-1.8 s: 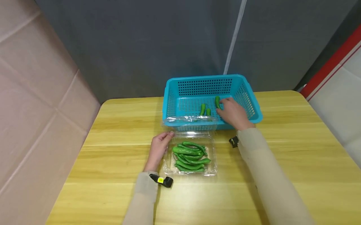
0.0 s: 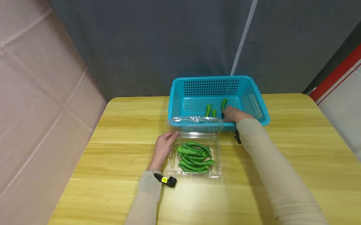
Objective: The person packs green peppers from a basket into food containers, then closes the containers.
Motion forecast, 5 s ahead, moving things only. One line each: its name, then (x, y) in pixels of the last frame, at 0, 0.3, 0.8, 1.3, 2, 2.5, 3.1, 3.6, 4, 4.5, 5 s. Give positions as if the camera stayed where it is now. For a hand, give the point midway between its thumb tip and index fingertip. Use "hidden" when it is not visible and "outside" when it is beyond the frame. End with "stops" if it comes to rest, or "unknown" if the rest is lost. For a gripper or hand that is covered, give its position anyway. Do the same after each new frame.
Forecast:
green pepper: (224, 105) (222, 107) (222, 109) (221, 109) (221, 109) (221, 106) (225, 96) (228, 91) (229, 90) (229, 96) (228, 107)
right hand: (223, 118) (224, 121) (229, 120) (224, 117) (222, 115) (225, 109) (229, 101) (235, 98) (236, 99) (234, 108) (231, 118)

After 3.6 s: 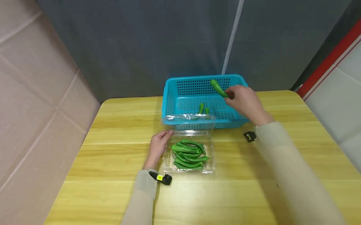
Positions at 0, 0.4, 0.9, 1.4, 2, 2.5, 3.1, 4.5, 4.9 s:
green pepper: (219, 89) (220, 89) (220, 95) (219, 105) (212, 113) (195, 132) (186, 150) (184, 160) (183, 161)
right hand: (226, 97) (227, 98) (225, 106) (223, 116) (217, 127) (204, 143) (194, 157) (192, 164) (192, 164)

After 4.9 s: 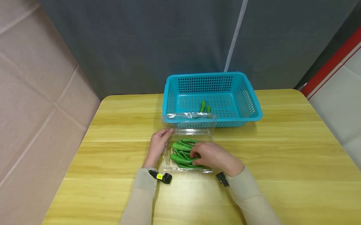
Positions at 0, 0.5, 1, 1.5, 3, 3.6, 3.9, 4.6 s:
right hand: (192, 164) (192, 161) (198, 153) (214, 142) (215, 107) (210, 111) (208, 110) (207, 113)

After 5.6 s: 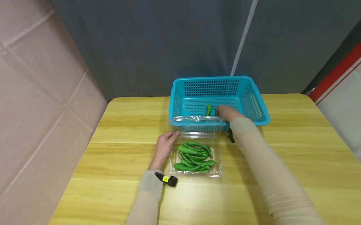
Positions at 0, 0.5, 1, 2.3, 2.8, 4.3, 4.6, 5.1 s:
green pepper: (217, 113) (219, 112) (222, 107) (221, 98) (220, 110) (208, 136) (203, 143) (200, 151)
right hand: (219, 115) (220, 111) (225, 110) (224, 99) (221, 113) (208, 138) (205, 145) (200, 153)

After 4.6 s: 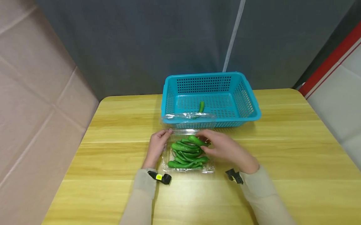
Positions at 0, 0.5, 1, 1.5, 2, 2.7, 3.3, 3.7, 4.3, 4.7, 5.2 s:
green pepper: (197, 141) (194, 150) (193, 153) stops
right hand: (199, 143) (194, 151) (194, 155) (193, 156) (192, 154) (193, 154) (198, 146) (206, 141) (220, 130) (223, 119) (216, 108)

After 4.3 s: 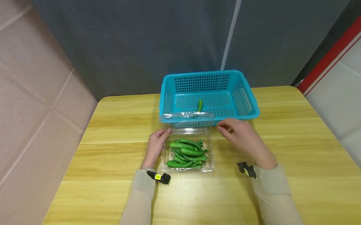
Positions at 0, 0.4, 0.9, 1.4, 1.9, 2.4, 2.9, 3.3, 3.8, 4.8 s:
green pepper: (200, 107) (200, 107) (200, 107) (200, 107) (200, 107) (200, 107) (201, 108) (202, 109) (203, 106) (211, 93)
right hand: (218, 129) (221, 118) (215, 106) (208, 104) (202, 108) (198, 111) unknown

